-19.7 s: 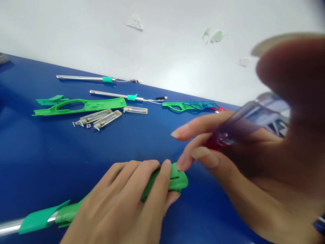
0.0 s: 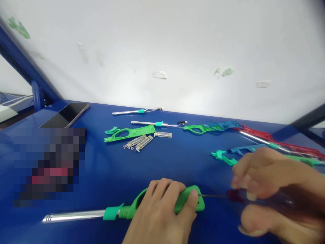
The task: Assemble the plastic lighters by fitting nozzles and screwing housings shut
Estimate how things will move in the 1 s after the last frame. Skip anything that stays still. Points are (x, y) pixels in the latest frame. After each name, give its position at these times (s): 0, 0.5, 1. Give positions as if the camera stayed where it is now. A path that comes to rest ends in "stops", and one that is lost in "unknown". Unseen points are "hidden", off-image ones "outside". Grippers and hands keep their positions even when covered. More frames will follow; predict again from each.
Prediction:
screwdriver with translucent purple handle: (244, 197) (244, 192) (244, 188)

